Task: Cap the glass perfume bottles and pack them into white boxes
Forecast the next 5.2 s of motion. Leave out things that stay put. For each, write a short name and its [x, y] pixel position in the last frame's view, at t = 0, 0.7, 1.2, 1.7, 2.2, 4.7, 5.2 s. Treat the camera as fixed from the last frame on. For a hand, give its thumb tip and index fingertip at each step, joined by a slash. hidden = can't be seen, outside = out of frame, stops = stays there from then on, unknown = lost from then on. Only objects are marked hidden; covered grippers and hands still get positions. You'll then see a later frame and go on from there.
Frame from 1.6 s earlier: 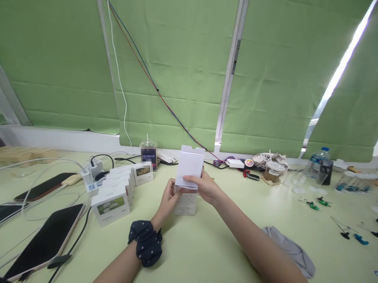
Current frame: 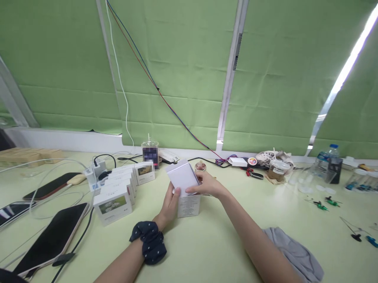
white perfume box with picture: [189, 204] [187, 204] [188, 202] [188, 202] [188, 201] [168, 211] [177, 194]
white cardboard insert: [183, 178] [184, 179] [188, 184] [188, 188] [189, 188] hidden [171, 184]
clear glass perfume bottle with gold cap: [209, 189] [209, 189] [209, 189] [209, 189] [209, 189] [204, 193] [202, 191]
left hand: [179, 186]/[181, 177] [177, 186]/[181, 182] [178, 188]/[181, 184] [176, 186]/[182, 188] [180, 190]/[181, 188] [165, 181]/[169, 183] [161, 175]/[162, 179]
right hand: [186, 192]/[189, 184] [194, 191]/[194, 185] [196, 186]/[195, 176] [194, 191]/[193, 190] [204, 171]/[202, 173] [206, 196]/[201, 181] [197, 200]/[202, 179]

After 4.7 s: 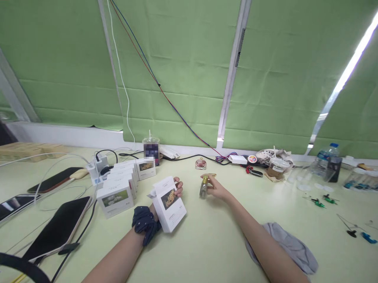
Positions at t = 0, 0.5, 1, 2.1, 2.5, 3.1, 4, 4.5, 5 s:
white perfume box with picture: [169, 205] [177, 189] [187, 190] stops
white cardboard insert: hidden [171, 179] [188, 184] hidden hidden hidden hidden hidden [189, 180]
clear glass perfume bottle with gold cap: [204, 188] [203, 186] [204, 186] [183, 175] [186, 177] [187, 178] [188, 178] [188, 180] hidden
left hand: [166, 176]/[170, 178] [162, 170]/[163, 175] [180, 180]/[181, 179] [187, 184]/[184, 175] [187, 184]/[183, 176] [187, 184]/[184, 175] [187, 183]/[184, 177] [187, 183]/[184, 177] [186, 181]/[182, 171]
right hand: [205, 192]/[201, 177] [197, 196]/[202, 176] [201, 194]/[200, 175] [190, 175]/[192, 163] [192, 179]/[191, 165] [191, 176]/[189, 167] [191, 177]/[187, 170] [193, 180]/[188, 181] [205, 176]/[195, 171]

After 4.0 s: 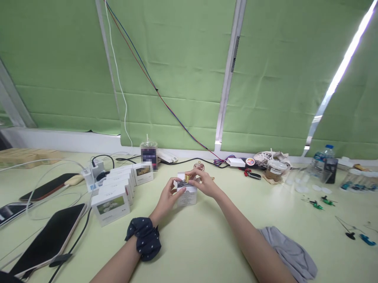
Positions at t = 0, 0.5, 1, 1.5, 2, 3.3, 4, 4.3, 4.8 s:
right hand: [189, 181]/[185, 175] [191, 185]/[185, 186] [202, 180]/[193, 176] [197, 191]/[196, 185] [192, 183]/[195, 180] [194, 185]/[194, 181] [193, 186]/[194, 182] [193, 187]/[194, 183] [194, 187]/[195, 186]

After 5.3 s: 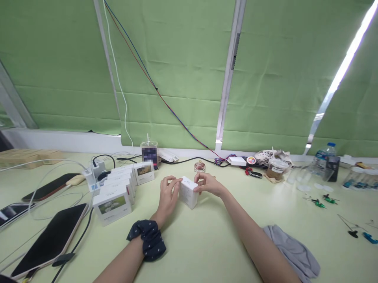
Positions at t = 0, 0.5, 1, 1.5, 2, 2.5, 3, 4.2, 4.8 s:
white perfume box with picture: [188, 193] [181, 189] [172, 187] [145, 170] [144, 172] [144, 175] stops
pink glass perfume bottle: [200, 166] [200, 166] [200, 166] [200, 166] [200, 166] [200, 166] [200, 166] [188, 183] [187, 186]
gold spray nozzle: hidden [212, 176] [212, 176] [212, 176] [212, 176] [212, 176] [212, 176] [198, 192] [194, 196]
gold bottle cap: hidden [211, 179] [211, 179] [211, 179] [211, 179] [211, 179] [211, 179] [198, 196] [194, 199]
left hand: [177, 184]/[182, 180] [184, 188]/[182, 181] [174, 190]/[181, 175] [152, 182]/[154, 168] [151, 178]/[148, 166] [164, 183]/[168, 170] [195, 174]/[189, 162] [189, 185]/[186, 180] [187, 188]/[185, 184]
right hand: [194, 193]/[197, 184] [189, 211]/[185, 201] [187, 206]/[185, 198] [189, 195]/[191, 193] [189, 194]/[191, 193] [219, 176]/[216, 175] [211, 181]/[211, 172] [197, 199]/[195, 193] [198, 201]/[197, 195]

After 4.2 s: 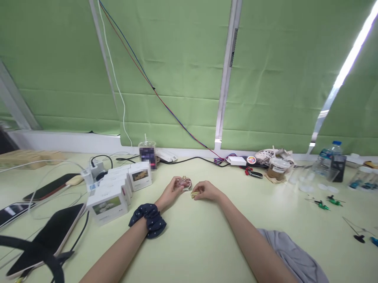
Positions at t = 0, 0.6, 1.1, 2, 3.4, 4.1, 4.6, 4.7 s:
gold spray nozzle: [195, 193] [190, 197] [200, 179] [187, 179] stops
gold bottle cap: [194, 197] [191, 200] [191, 200] [191, 200] [191, 200] [194, 198] [196, 178] [196, 179]
right hand: [194, 200]/[192, 193] [194, 202]/[194, 195] [196, 182]/[193, 182] [186, 182]/[187, 177] [186, 199]/[197, 195] [195, 200]/[196, 194] [189, 180]/[187, 180] [187, 182]/[186, 179]

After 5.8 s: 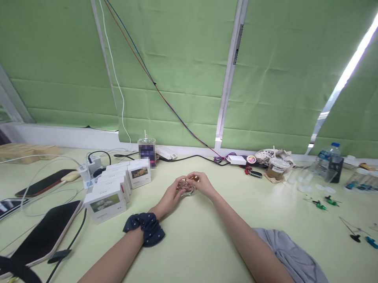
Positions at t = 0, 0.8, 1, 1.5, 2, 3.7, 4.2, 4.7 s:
pink glass perfume bottle: [187, 188] [187, 188] [187, 188] [187, 188] [187, 190] hidden [194, 184] [201, 180]
gold bottle cap: [196, 178] [196, 172] [192, 170] [186, 178] [187, 181] hidden [194, 176] [201, 173]
flat folded white box: [167, 153] [167, 153] [167, 153] [167, 153] [167, 153] [166, 150] [170, 151] [175, 174]
left hand: [185, 188]/[187, 178] [185, 188]/[186, 176] [185, 188]/[184, 174] [186, 190]/[183, 171] [188, 191]/[190, 177] [173, 154]/[166, 151] [172, 155]/[170, 152] [165, 180]/[170, 172]
right hand: [187, 181]/[186, 180] [191, 176]/[189, 171] [191, 173]/[190, 166] [186, 181]/[185, 172] [186, 184]/[186, 173] unknown

